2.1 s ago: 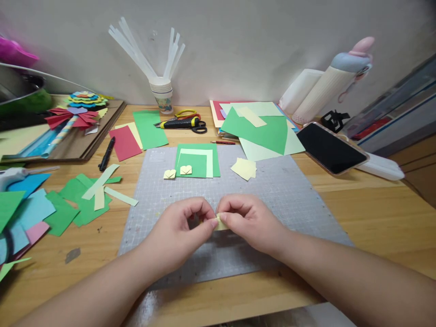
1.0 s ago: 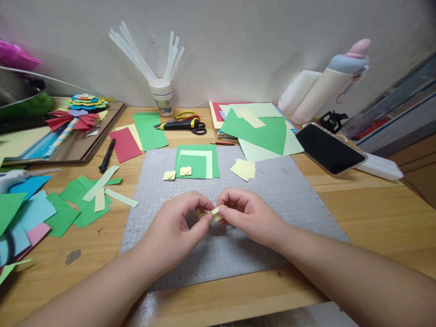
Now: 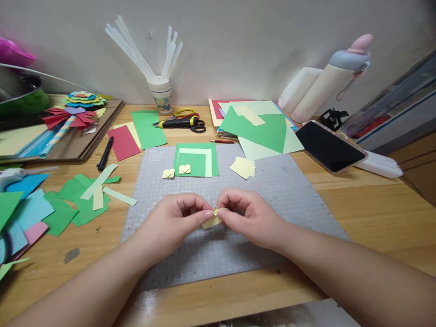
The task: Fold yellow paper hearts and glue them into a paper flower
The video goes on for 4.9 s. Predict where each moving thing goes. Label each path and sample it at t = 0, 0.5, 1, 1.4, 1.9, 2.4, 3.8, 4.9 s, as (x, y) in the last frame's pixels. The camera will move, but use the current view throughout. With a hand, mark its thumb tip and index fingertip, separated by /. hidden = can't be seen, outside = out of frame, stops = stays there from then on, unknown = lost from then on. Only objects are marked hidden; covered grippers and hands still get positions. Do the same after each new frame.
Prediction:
folded pale yellow paper: (213, 219) (213, 220) (212, 219) (217, 230) (214, 211) (219, 212) (224, 210) (222, 210)
left hand: (216, 211)/(212, 218) (216, 212)/(211, 218) (215, 212)/(210, 221) (216, 225)/(212, 230) (215, 209)/(204, 218) (216, 213)/(210, 220) stops
right hand: (218, 213)/(222, 218) (216, 212)/(223, 218) (215, 211)/(219, 219) (214, 221)/(221, 228) (211, 218)/(221, 228) (211, 217)/(218, 224) (215, 210)/(223, 219) (213, 215)/(223, 223)

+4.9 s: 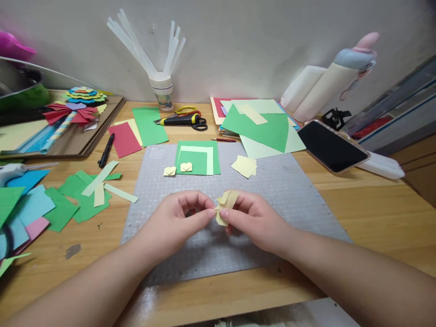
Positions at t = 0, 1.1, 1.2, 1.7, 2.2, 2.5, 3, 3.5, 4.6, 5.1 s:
folded pale yellow paper: (225, 208) (222, 220) (222, 220) (226, 209) (224, 211) (224, 212) (223, 215) (224, 217) (228, 214) (226, 218)
left hand: (220, 210)/(214, 216) (211, 224)/(207, 232) (211, 225)/(207, 233) (219, 212)/(217, 215) (221, 213)/(214, 218) (224, 211)/(214, 225) (223, 216)/(216, 226) (221, 218)/(211, 230) (219, 211)/(218, 220) (222, 220)/(217, 223)
right hand: (215, 212)/(225, 221) (218, 226)/(233, 238) (218, 227)/(235, 239) (217, 212)/(224, 223) (215, 215)/(222, 225) (216, 217)/(217, 225) (215, 220)/(219, 227) (217, 214)/(222, 226) (219, 213)/(230, 224) (219, 219)/(233, 231)

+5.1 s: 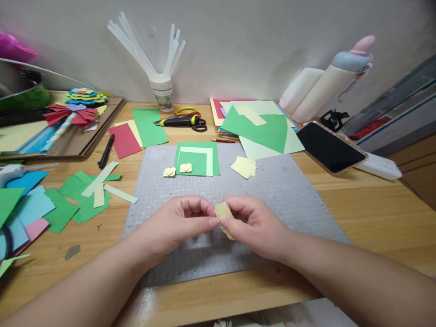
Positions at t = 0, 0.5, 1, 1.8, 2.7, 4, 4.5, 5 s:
left hand: (221, 221)/(216, 223) (221, 219)/(216, 224) (224, 222)/(214, 225) (222, 218)/(214, 224) (219, 216)/(214, 222) (212, 218)/(212, 225) (221, 215)/(217, 218) (222, 219)/(216, 222)

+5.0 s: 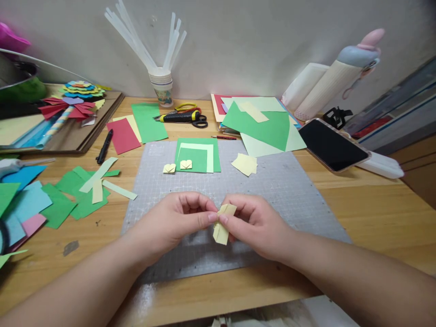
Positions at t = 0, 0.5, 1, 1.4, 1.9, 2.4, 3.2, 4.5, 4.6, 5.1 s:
folded pale yellow paper: (223, 223) (225, 218) (223, 223) (225, 219) (222, 224) (217, 221) (216, 209) (214, 200) (214, 199) (216, 208)
left hand: (223, 216)/(217, 219) (219, 209)/(217, 217) (221, 213)/(212, 221) (217, 200)/(211, 217) (220, 209)/(210, 226) (216, 209)/(205, 225) (210, 207)/(206, 213) (210, 195)/(207, 201) (210, 195)/(208, 202) (217, 203)/(212, 209)
right hand: (216, 216)/(230, 229) (218, 211)/(223, 225) (216, 217)/(224, 230) (218, 212)/(221, 227) (216, 217)/(222, 230) (213, 218)/(217, 227) (219, 207)/(220, 200) (219, 196)/(225, 201) (218, 199)/(220, 198) (217, 206)/(222, 210)

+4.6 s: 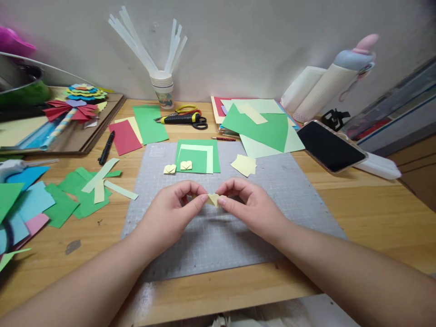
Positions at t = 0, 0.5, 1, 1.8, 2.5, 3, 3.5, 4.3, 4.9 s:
folded pale yellow paper: (213, 199) (215, 207) (215, 203) (217, 204) (221, 199) (223, 204) (217, 193) (219, 195) (218, 196)
left hand: (210, 195)/(207, 201) (216, 202)/(211, 208) (211, 197)/(206, 198) (213, 205)/(221, 203) (207, 210)/(225, 206) (220, 208)/(216, 210) (217, 201)/(209, 206) (217, 204)/(210, 210) (216, 204)/(206, 213)
right hand: (217, 199)/(219, 198) (217, 205)/(221, 210) (219, 202)/(224, 207) (220, 206)/(224, 208) (223, 195)/(223, 211) (224, 203)/(229, 219) (217, 202)/(221, 213) (220, 203)/(230, 216) (218, 205)/(229, 218)

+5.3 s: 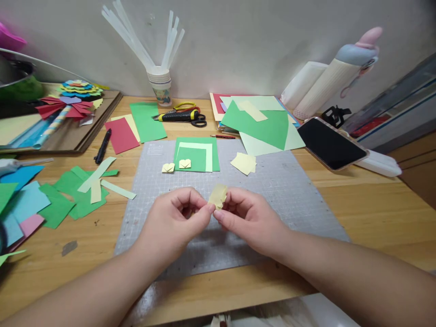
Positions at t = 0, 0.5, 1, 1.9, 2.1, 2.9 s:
folded pale yellow paper: (217, 198) (209, 204) (216, 215) (215, 220) stops
left hand: (214, 207)/(204, 217) (226, 216)/(219, 216) (219, 209)/(211, 214) (220, 207)/(214, 209) (220, 207)/(212, 206) (224, 210)/(213, 215)
right hand: (210, 213)/(224, 218) (217, 207)/(223, 215) (217, 204)/(223, 212) (216, 208)/(226, 219) (215, 209)/(227, 219) (215, 212)/(225, 226)

